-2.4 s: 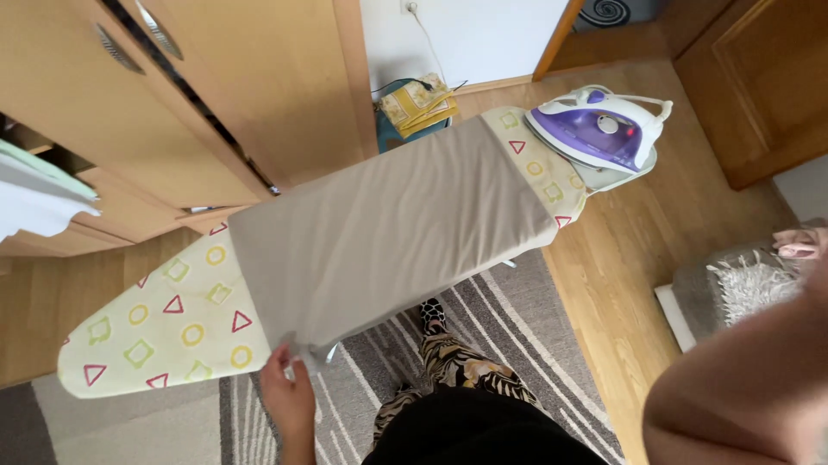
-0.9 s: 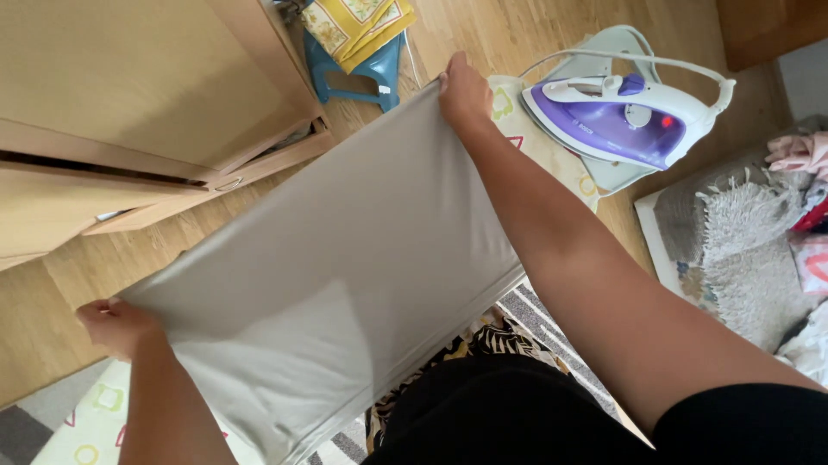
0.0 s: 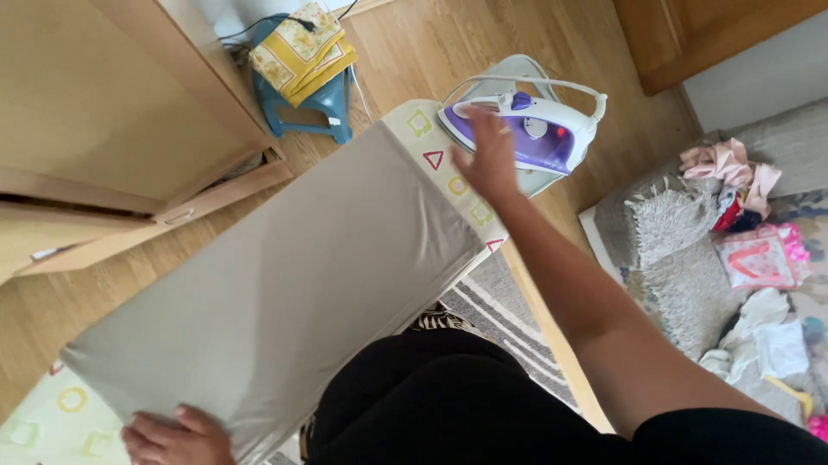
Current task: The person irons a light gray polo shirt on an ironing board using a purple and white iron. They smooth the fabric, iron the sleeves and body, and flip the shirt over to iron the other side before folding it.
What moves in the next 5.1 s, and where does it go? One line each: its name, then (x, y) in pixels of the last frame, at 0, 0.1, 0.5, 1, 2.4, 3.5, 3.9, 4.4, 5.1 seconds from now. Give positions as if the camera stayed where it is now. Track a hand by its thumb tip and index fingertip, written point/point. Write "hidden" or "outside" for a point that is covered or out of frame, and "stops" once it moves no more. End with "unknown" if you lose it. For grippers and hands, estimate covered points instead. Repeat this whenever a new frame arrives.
light gray polo shirt: (285, 291) (285, 291) (308, 294) (289, 307) (292, 300) (281, 308) stops
purple and white iron: (524, 132) (517, 130) (470, 168) (304, 290) (197, 424) (292, 308) (408, 252) (366, 282) (399, 185)
left hand: (180, 405)/(135, 416) (172, 433)/(137, 446) (185, 449)/(171, 457) (172, 461)/outside outside (216, 384)/(181, 366) (221, 384)/(185, 366) (187, 419)/(130, 422) (183, 432)/(131, 438)
right hand: (453, 152)/(461, 115) (496, 121)/(508, 93) (460, 185)/(471, 169) (274, 315)/(287, 292) outside/(138, 459) (258, 339)/(260, 300) (391, 263)/(401, 234) (342, 303)/(345, 261) (378, 185)/(397, 166)

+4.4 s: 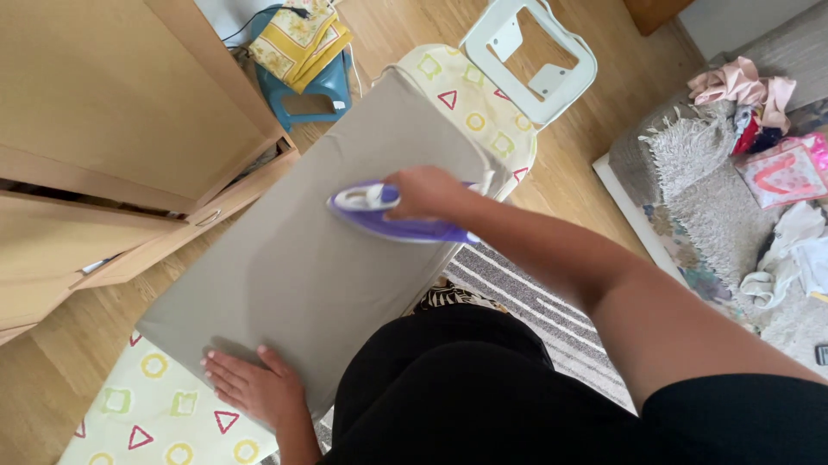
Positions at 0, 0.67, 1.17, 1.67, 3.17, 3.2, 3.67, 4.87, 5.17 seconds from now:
light gray polo shirt: (317, 258) (317, 258) (317, 258) (326, 266) (396, 327) (392, 324) (330, 267) (318, 262) (327, 257)
purple and white iron: (401, 212) (417, 117) (511, 83) (529, 82) (529, 82) (529, 82) (529, 82) (522, 128) (472, 208)
left hand: (259, 348)/(209, 356) (258, 361)/(212, 372) (254, 365)/(210, 387) (256, 412)/(262, 422) outside outside outside (217, 404)/(226, 409) (192, 370)/(196, 380)
right hand: (385, 219)/(380, 185) (400, 108)/(415, 90) (504, 71)/(522, 31) (471, 155)/(479, 154) (590, 284)/(594, 281) (586, 284)/(590, 281) (570, 253)/(572, 241) (497, 100)/(518, 135) (436, 197)/(467, 215)

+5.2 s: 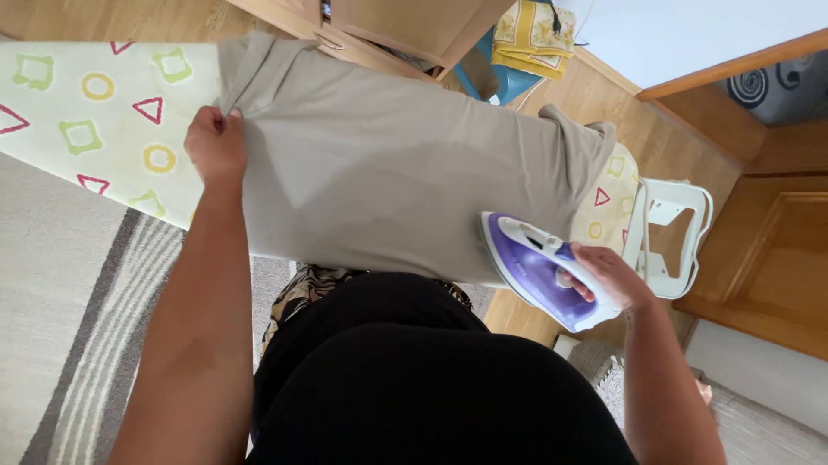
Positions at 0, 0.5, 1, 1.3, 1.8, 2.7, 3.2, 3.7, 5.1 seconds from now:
light gray polo shirt: (408, 174) (397, 161) (407, 183) (403, 163) (385, 169) (389, 164) (397, 163) (406, 164) (418, 169)
purple and white iron: (550, 271) (448, 244) (336, 154) (308, 215) (489, 239) (536, 230) (498, 254) (369, 211) (634, 262)
left hand: (235, 116)/(227, 124) (230, 109)/(224, 118) (222, 103)/(224, 108) (219, 104)/(220, 107) (220, 100)/(220, 117) (226, 113)/(216, 115) (230, 119)/(218, 115) (229, 117)/(218, 115) (226, 175)/(219, 194)
right hand: (566, 239)/(560, 274) (434, 268)/(457, 250) (299, 155)/(321, 120) (266, 237)/(273, 193) (483, 229)/(501, 217) (549, 213)/(564, 216) (498, 267)/(507, 233) (342, 222)/(361, 190) (620, 235)/(630, 221)

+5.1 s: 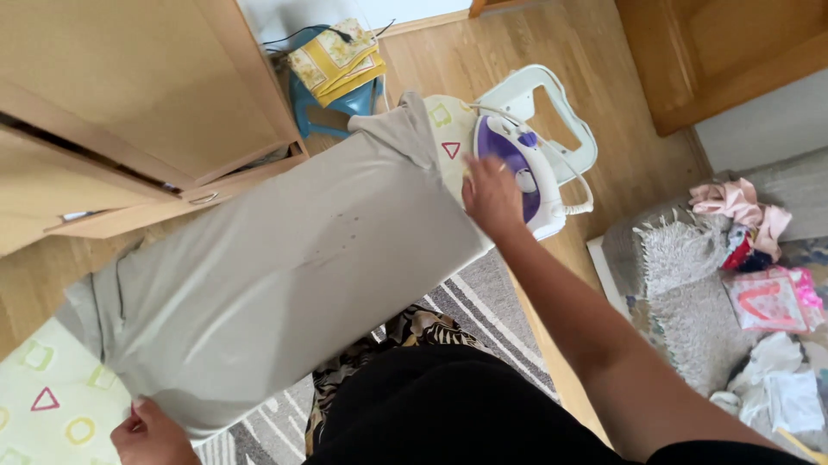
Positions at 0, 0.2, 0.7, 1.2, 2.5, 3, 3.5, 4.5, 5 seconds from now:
light gray polo shirt: (285, 265) (288, 262) (297, 291) (307, 338) (276, 299) (243, 312) (258, 300) (275, 288) (280, 304)
left hand: (135, 402)/(146, 418) (146, 419)/(156, 431) outside outside (92, 447)/(96, 454) outside outside (129, 309)/(127, 309) (332, 282)/(320, 259)
right hand: (468, 180)/(468, 162) (453, 234)/(466, 211) (489, 262)/(499, 265) (504, 317)/(515, 313) (212, 281)/(217, 278) outside/(6, 378) outside (442, 237)/(452, 215) (428, 168)/(420, 153)

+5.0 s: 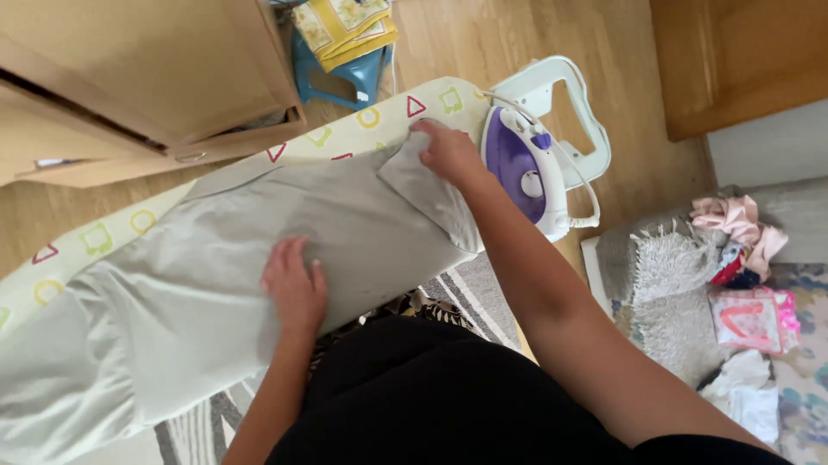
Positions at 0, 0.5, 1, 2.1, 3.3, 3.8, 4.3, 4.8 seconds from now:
light gray polo shirt: (252, 284) (247, 270) (260, 276) (259, 275) (234, 301) (231, 290) (223, 315) (239, 283)
purple and white iron: (524, 172) (520, 181) (514, 205) (317, 298) (85, 344) outside (11, 366) (10, 432)
left hand: (311, 266)/(299, 240) (325, 259)/(315, 235) (286, 159)/(282, 161) (123, 263)/(110, 260) (14, 324)/(24, 315) outside outside outside
right hand: (426, 153)/(419, 135) (539, 127)/(555, 146) (508, 176)/(507, 217) (274, 296)/(309, 311) (23, 381)/(59, 328) outside outside outside

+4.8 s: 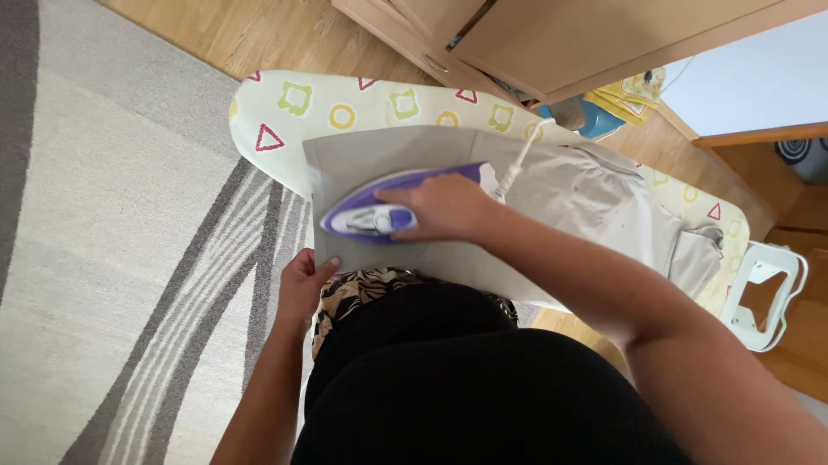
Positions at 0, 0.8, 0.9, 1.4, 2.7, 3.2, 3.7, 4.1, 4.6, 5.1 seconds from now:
light gray polo shirt: (524, 220) (518, 217) (518, 217) (518, 217) (518, 217) (518, 217) (518, 217) (521, 223) (511, 223) (493, 218)
purple and white iron: (404, 207) (534, 240) (557, 247) (530, 189) (653, 315) (658, 297) (702, 357) (719, 355) (733, 266) (692, 322)
left hand: (339, 262)/(327, 265) (419, 189)/(430, 178) (461, 195)/(473, 175) (460, 184)/(460, 143) (469, 189)/(470, 148) (483, 185)/(485, 148) (666, 220)/(677, 210) (681, 234)/(682, 226) (669, 201)/(673, 179) (618, 176)/(618, 163)
right hand: (394, 235)/(378, 194) (525, 238)/(536, 210) (557, 228)/(567, 219) (530, 169)/(544, 156) (662, 304)/(670, 295) (669, 284)/(667, 273) (704, 349)/(698, 330) (727, 353)/(719, 334) (753, 255)/(744, 242) (693, 336)/(677, 301)

